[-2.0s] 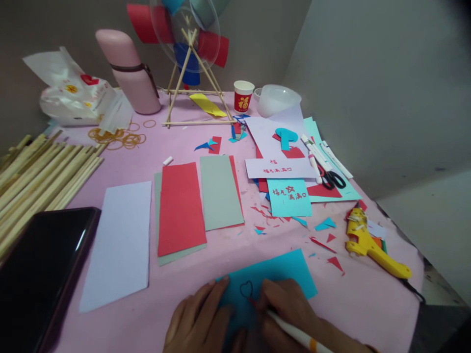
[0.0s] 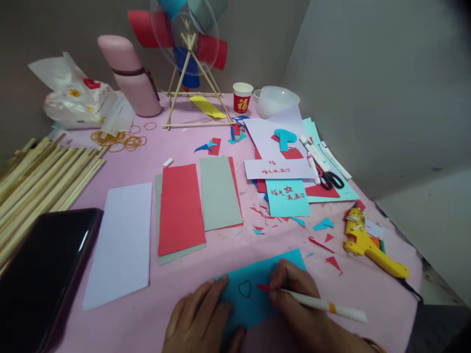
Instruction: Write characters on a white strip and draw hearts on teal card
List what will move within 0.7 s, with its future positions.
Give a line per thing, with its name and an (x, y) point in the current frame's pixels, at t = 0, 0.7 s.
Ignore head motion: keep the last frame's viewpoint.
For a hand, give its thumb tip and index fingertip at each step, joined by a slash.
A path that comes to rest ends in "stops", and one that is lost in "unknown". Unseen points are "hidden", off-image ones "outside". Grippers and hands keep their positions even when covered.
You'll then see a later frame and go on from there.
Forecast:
left hand: (233, 325)/(227, 309) (242, 306)/(254, 275)
right hand: (274, 295)/(277, 299) (280, 288)/(285, 290)

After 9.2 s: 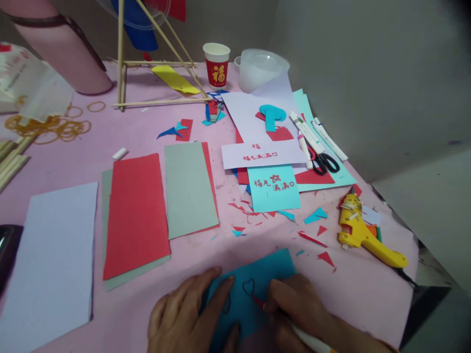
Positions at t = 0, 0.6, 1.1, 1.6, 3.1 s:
teal card with hearts: (241, 302) (240, 304) (244, 316) (242, 314) (226, 318)
white marker with red tip: (307, 338) (331, 276) (357, 296) (356, 283) (314, 290)
left hand: (223, 322)/(227, 282) (222, 319)/(229, 281) (221, 330)/(215, 289) (228, 331)/(231, 292) (185, 339)/(174, 304)
right hand: (269, 313)/(274, 325) (295, 265)/(300, 270) (312, 272)/(320, 278) (327, 267)/(333, 273) (284, 277)/(294, 274)

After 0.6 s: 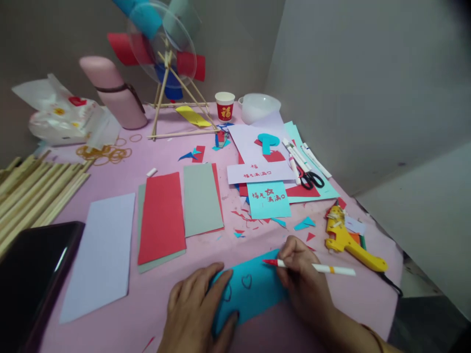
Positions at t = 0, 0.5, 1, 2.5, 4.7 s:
teal card with hearts: (240, 293) (242, 299) (241, 299) (229, 302) (234, 322)
white marker with red tip: (311, 267) (327, 279) (325, 267) (299, 281) (265, 313)
left hand: (225, 306)/(232, 273) (224, 311)/(221, 275) (229, 314)/(232, 279) (195, 321)/(187, 291) (209, 301)/(207, 297)
right hand: (283, 259)/(287, 263) (294, 261)/(300, 266) (304, 256)/(309, 261) (275, 270)/(283, 268) (224, 280)/(231, 280)

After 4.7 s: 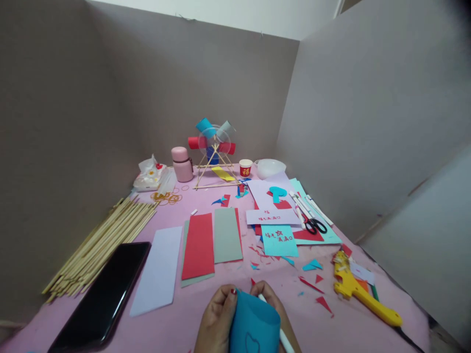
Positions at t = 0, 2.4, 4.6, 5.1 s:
teal card with hearts: (255, 326) (224, 282) (265, 332) (263, 329)
white marker with red tip: (280, 331) (281, 278) outside hidden
left hand: (240, 291)/(236, 300) (222, 287)/(227, 284) outside outside/(236, 352)
right hand: (248, 294)/(251, 301) (261, 261)/(267, 271) outside unknown

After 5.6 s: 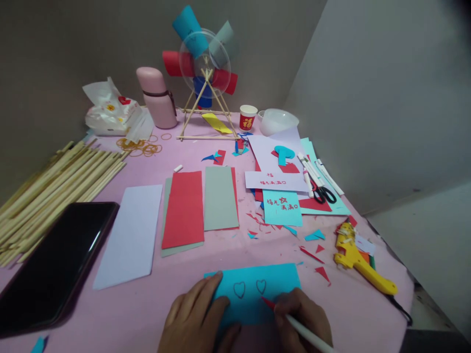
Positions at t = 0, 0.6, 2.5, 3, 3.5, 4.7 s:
teal card with hearts: (252, 295) (253, 295) (249, 282) (285, 218) (283, 194) (285, 194)
white marker with red tip: hidden (309, 344) (295, 283) (368, 227) (347, 212) (284, 261)

